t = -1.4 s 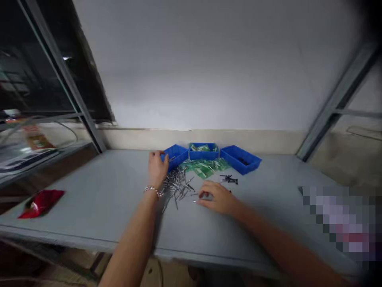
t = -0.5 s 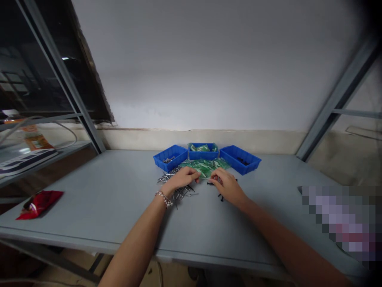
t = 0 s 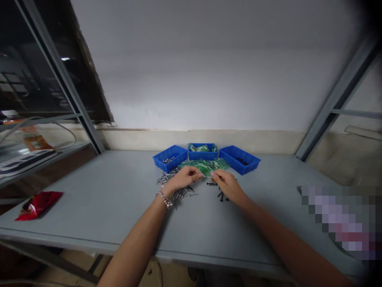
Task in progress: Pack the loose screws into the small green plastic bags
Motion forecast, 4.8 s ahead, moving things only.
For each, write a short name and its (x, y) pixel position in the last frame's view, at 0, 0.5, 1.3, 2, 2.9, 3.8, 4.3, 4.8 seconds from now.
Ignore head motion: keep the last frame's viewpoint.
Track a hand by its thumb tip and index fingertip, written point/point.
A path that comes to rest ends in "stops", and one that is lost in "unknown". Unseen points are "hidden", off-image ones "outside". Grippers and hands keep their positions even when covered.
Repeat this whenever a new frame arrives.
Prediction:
silver screw: (207, 176) (206, 175) (207, 175) (206, 175) (168, 154) hidden hidden hidden
silver screw: hidden hidden hidden hidden hidden hidden (188, 181) (206, 176)
left hand: (204, 175)/(200, 180) (204, 170)/(200, 177) (205, 175)/(201, 178) (205, 173)/(201, 177) (169, 153)/(168, 155) (184, 186)/(186, 185) (184, 181)/(187, 182) (205, 177)/(204, 178)
right hand: (212, 173)/(213, 182) (213, 173)/(213, 179) (213, 172)/(213, 181) (213, 173)/(212, 180) (210, 176)/(209, 175) (211, 177)/(209, 178) (210, 177)/(209, 180) (210, 175)/(213, 184)

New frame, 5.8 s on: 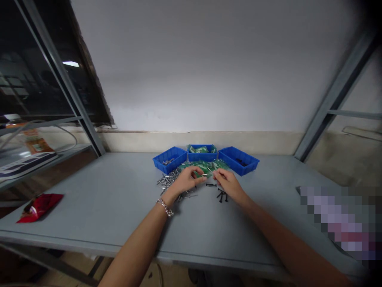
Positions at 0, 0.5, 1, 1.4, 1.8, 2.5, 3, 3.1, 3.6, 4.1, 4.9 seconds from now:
silver screw: (208, 175) (208, 176) (207, 175) (207, 175) (207, 175) (206, 175) (200, 168) (193, 162) (169, 159) hidden hidden
left hand: (207, 179)/(204, 176) (205, 173)/(204, 179) (205, 175)/(202, 177) (203, 173)/(201, 176) (204, 173)/(201, 173) (204, 172)/(203, 176) (199, 168)/(197, 171) (191, 162)/(190, 164) (166, 160)/(165, 161) (184, 184)/(186, 185) (197, 187)/(199, 187)
right hand: (214, 171)/(216, 180) (212, 173)/(214, 178) (212, 171)/(215, 181) (211, 174)/(213, 179) (212, 173)/(213, 180) (212, 172)/(214, 180) (212, 172)/(212, 175) (212, 173)/(212, 175) (212, 176)/(211, 177) (212, 176)/(211, 177) (210, 178)/(210, 185)

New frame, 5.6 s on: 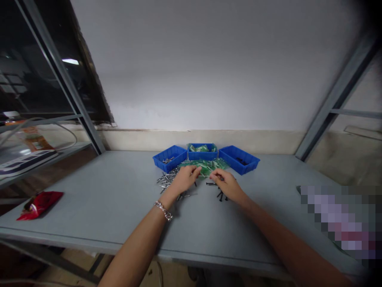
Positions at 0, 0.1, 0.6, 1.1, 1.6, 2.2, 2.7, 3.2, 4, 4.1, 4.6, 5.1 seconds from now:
silver screw: (203, 173) (203, 174) (207, 174) (207, 172) (208, 174) (207, 172) (207, 173) (203, 175) (168, 157) hidden hidden hidden
left hand: (202, 168)/(200, 178) (201, 167)/(199, 179) (204, 170)/(202, 179) (204, 172)/(201, 175) (205, 175)/(203, 177) (203, 172)/(202, 174) (204, 173)/(202, 176) (202, 174)/(200, 177) (166, 156)/(165, 157) (170, 158)/(164, 155) (189, 201)/(189, 198) (199, 186)/(198, 188)

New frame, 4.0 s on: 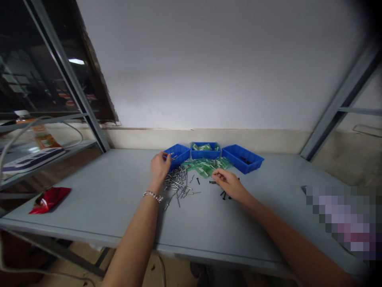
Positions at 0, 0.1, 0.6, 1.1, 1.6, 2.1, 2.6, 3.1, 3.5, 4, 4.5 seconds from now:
silver screw: hidden hidden hidden (204, 184) (202, 168) (207, 172) (210, 173) stops
left hand: (170, 155)/(168, 156) (173, 156)/(167, 153) (192, 199)/(192, 196) (202, 185)/(201, 187) (203, 163)/(201, 175) (207, 167)/(205, 183) (209, 169)/(207, 181) (208, 166)/(206, 181) (210, 169)/(206, 181) (210, 170)/(206, 179) (210, 174)/(206, 179)
right hand: (214, 176)/(213, 179) (214, 176)/(213, 179) (213, 179)/(213, 184) (211, 177)/(211, 185) (216, 169)/(217, 178) stops

